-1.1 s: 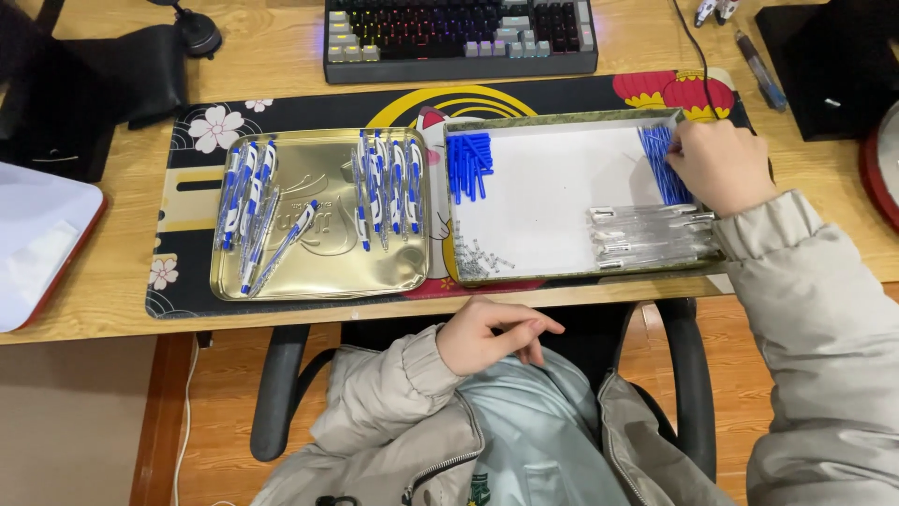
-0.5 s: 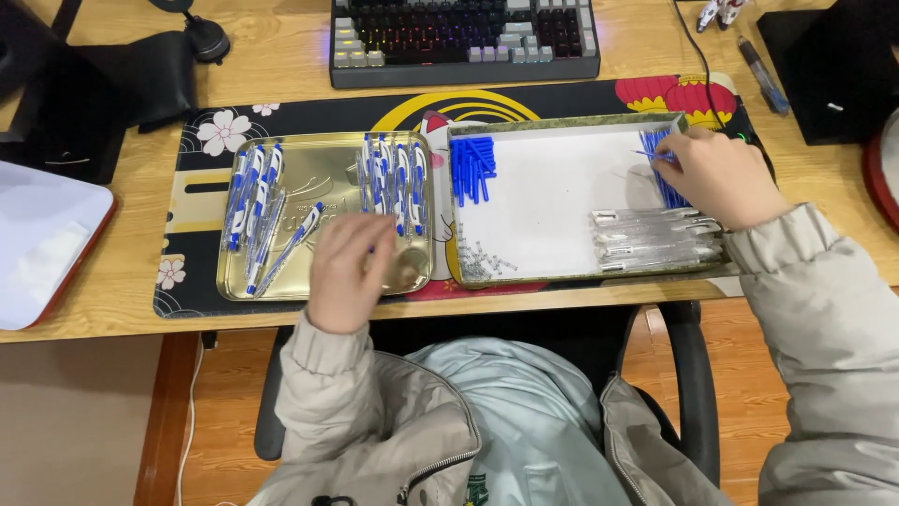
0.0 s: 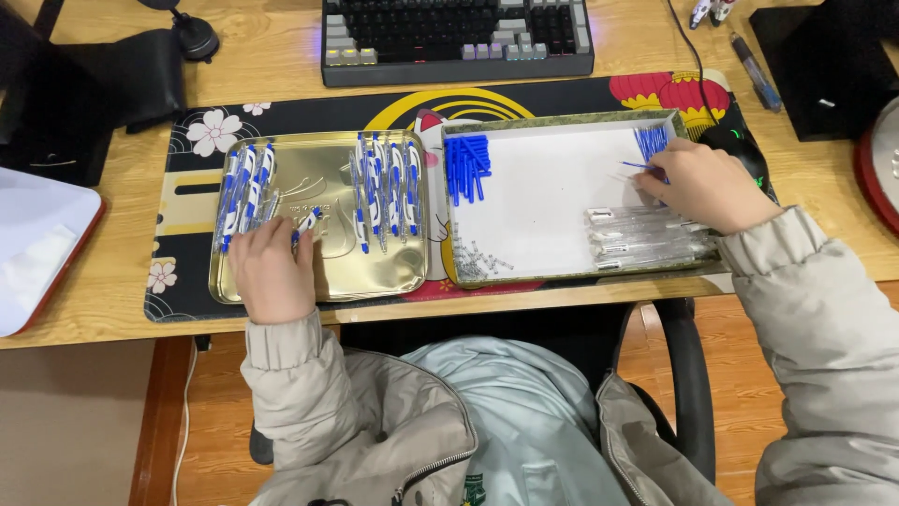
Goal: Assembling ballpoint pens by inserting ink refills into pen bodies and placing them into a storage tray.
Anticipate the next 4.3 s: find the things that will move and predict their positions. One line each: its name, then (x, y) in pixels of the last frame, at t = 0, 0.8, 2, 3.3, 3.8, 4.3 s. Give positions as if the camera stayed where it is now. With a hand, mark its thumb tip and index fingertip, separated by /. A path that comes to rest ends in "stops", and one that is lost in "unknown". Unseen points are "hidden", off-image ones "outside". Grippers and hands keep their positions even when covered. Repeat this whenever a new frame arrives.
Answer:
clear pen body with white clip: (296, 235) (411, 281) (458, 290) (488, 333) (497, 320) (528, 338)
thin blue ink refill: (643, 167) (636, 221) (551, 315) (558, 316) (557, 330) (573, 202)
blue pen plunger: (317, 212) (433, 264) (427, 293) (479, 342) (510, 320) (491, 176)
left hand: (311, 231)/(294, 221) (428, 280)/(426, 260) (470, 295)/(446, 278) (506, 331)/(503, 320) (513, 320)/(511, 312) (536, 344)/(545, 334)
right hand: (641, 176)/(662, 199) (611, 229)/(590, 225) (526, 305)/(504, 293) (525, 322)/(502, 318) (509, 321)/(496, 308) (520, 197)/(504, 184)

